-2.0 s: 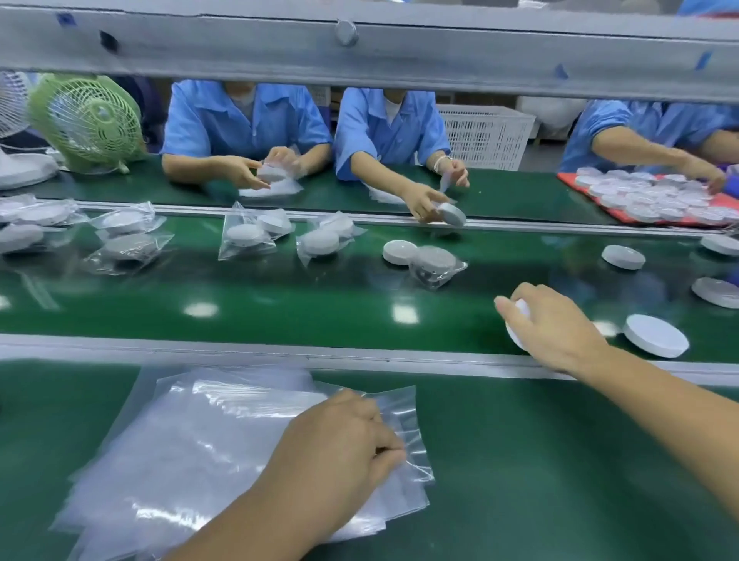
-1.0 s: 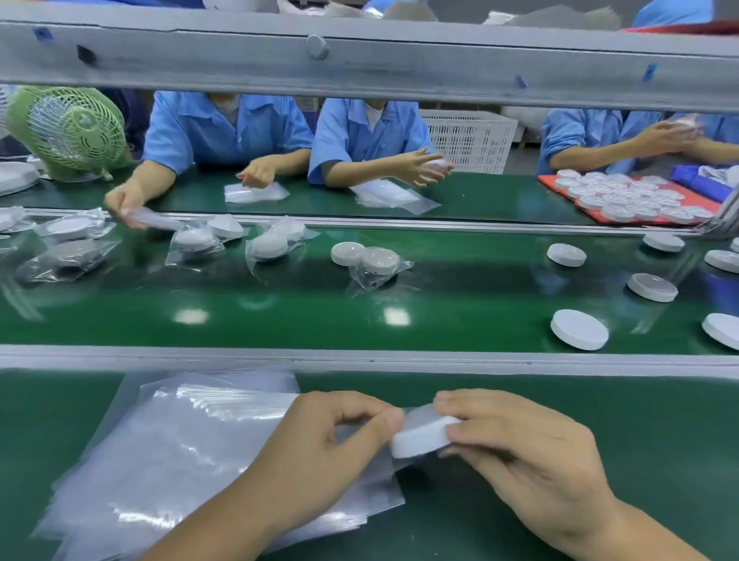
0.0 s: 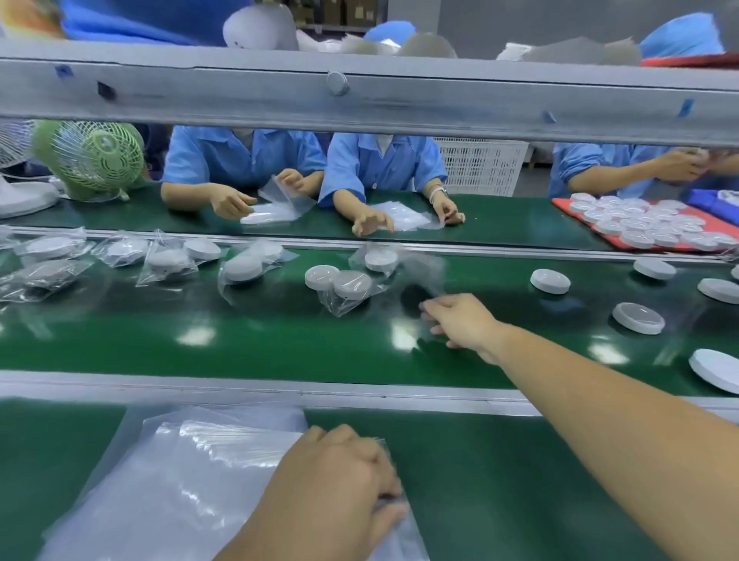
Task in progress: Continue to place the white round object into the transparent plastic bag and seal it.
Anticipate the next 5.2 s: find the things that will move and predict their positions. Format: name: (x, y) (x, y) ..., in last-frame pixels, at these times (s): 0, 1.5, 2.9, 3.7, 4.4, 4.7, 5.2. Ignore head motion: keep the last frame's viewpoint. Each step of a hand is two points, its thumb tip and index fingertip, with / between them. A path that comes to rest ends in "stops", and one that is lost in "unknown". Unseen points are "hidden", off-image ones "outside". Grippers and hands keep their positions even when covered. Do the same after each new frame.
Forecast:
white round disc: (421, 273) (204, 256) stops
white round disc: hidden (417, 430) (381, 259) stops
white round disc: (718, 370) (718, 370) (559, 363) (426, 519) (419, 280) (403, 292) (335, 299)
white round disc: hidden outside outside outside outside outside (432, 352)
transparent plastic bag: (421, 275) (308, 266) stops
transparent plastic bag: (387, 497) (415, 447) (382, 259) stops
transparent plastic bag: hidden hidden (382, 546) (434, 530) (418, 281) (403, 295) (339, 303)
left hand: (416, 538)/(406, 522) (414, 389)/(404, 383) (417, 511)/(425, 487) (437, 454)/(424, 409) (448, 514)/(445, 502) outside (394, 430)/(401, 426)
right hand: (426, 304)/(419, 312) (414, 404)/(410, 381) (542, 346)/(534, 341) (420, 493)/(419, 417) (422, 310)/(428, 302) (424, 315)/(424, 305) (453, 359)/(424, 340)

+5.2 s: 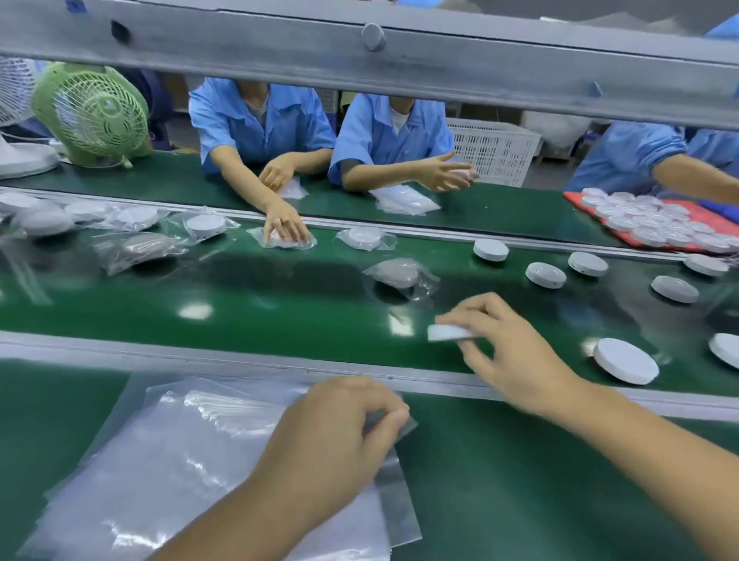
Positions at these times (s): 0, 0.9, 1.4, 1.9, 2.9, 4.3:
white round disc: (453, 332) (445, 394) (446, 407) (446, 262) (250, 259) (250, 259)
white round disc: (625, 361) (625, 361) (625, 361) (625, 361) (470, 413) (504, 382)
transparent plastic bag: (387, 434) (423, 428) (434, 417) (439, 264) (244, 264) (244, 264)
transparent plastic bag: hidden hidden hidden (407, 433) (420, 443) (475, 456)
left hand: (407, 409)/(412, 406) (419, 354)/(406, 339) (426, 381)/(406, 364) (418, 490)/(416, 492) (411, 404)/(427, 402) (430, 437)/(438, 365)
right hand: (464, 344)/(436, 323) (419, 372)/(405, 337) (427, 343)/(440, 365) (434, 272)/(440, 288) (473, 409)/(456, 393) (493, 387)/(496, 357)

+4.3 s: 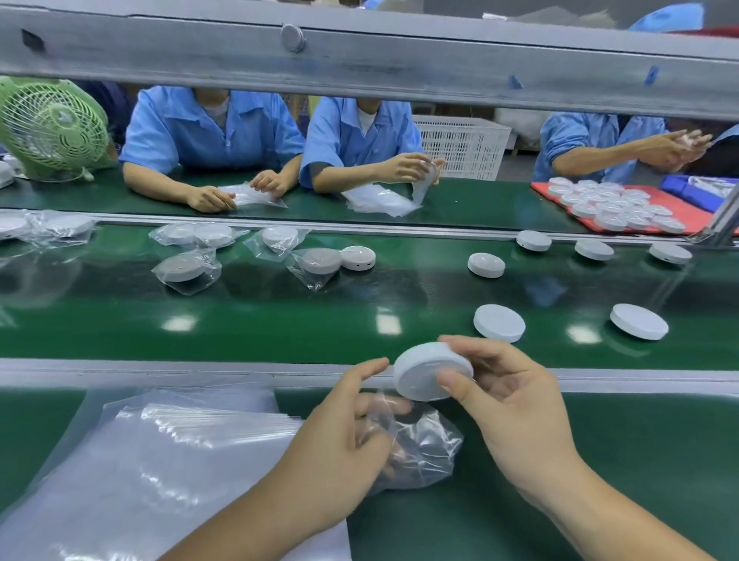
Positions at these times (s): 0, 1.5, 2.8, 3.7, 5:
white round disc: (431, 370) (406, 396) (286, 255) stops
white round disc: (499, 323) (499, 323) (366, 339) (366, 442) (357, 275)
white round disc: (639, 320) (639, 320) (639, 320) (639, 320) (425, 380)
transparent plastic bag: (410, 445) (378, 398) (287, 259) stops
transparent plastic bag: hidden hidden (321, 453) (370, 453) (357, 279)
left hand: (387, 431)/(393, 359) (365, 384)/(371, 387) (365, 538)/(352, 510) (406, 464)/(390, 375) (352, 450)/(357, 454)
right hand: (442, 377)/(445, 348) (442, 395)/(423, 393) (340, 319)/(362, 324) (400, 417)/(395, 405) (426, 353)/(405, 351)

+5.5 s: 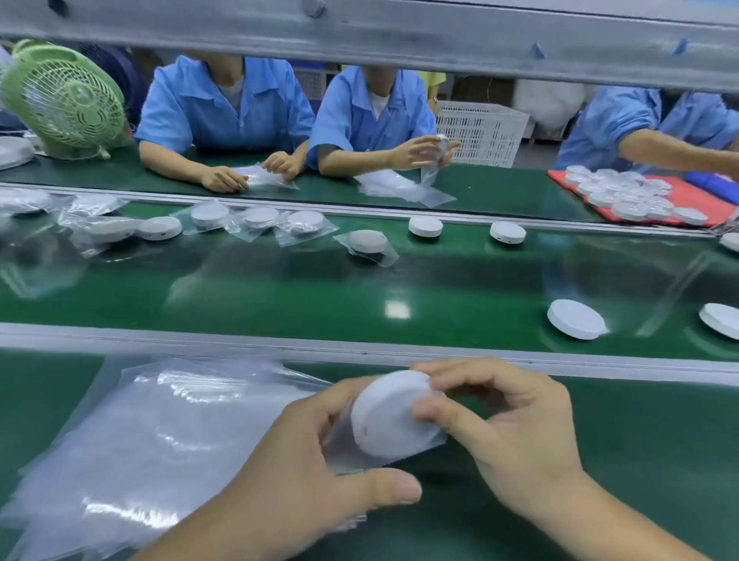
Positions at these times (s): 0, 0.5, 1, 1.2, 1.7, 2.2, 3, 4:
white round disc: (395, 414) (396, 310) (369, 239) stops
white round disc: (576, 319) (576, 319) (576, 319) (503, 315) (384, 409) (376, 413) (392, 245) (392, 245)
white round disc: (722, 320) (722, 320) (722, 320) (722, 320) (722, 320) (722, 320) (722, 320) (382, 409)
transparent plastic bag: (375, 430) (401, 312) (375, 243) stops
transparent plastic bag: hidden hidden (348, 412) (364, 406) (359, 406) (387, 396) (392, 249) (392, 249)
transparent plastic bag: hidden hidden hidden hidden hidden hidden (357, 402) (390, 418)
left hand: (414, 471)/(420, 394) (378, 371)/(372, 339) (373, 432)/(381, 414) (370, 429)/(371, 429) (356, 392)/(362, 399) (377, 356)/(374, 347) (374, 445)/(380, 435) (415, 446)/(403, 374)
right hand: (425, 400)/(430, 385) (415, 269)/(429, 305) (412, 257)/(415, 271) (492, 320)/(505, 293) (408, 414)/(389, 396) (357, 396)/(364, 360) (434, 283)/(446, 262) (406, 404)/(406, 384)

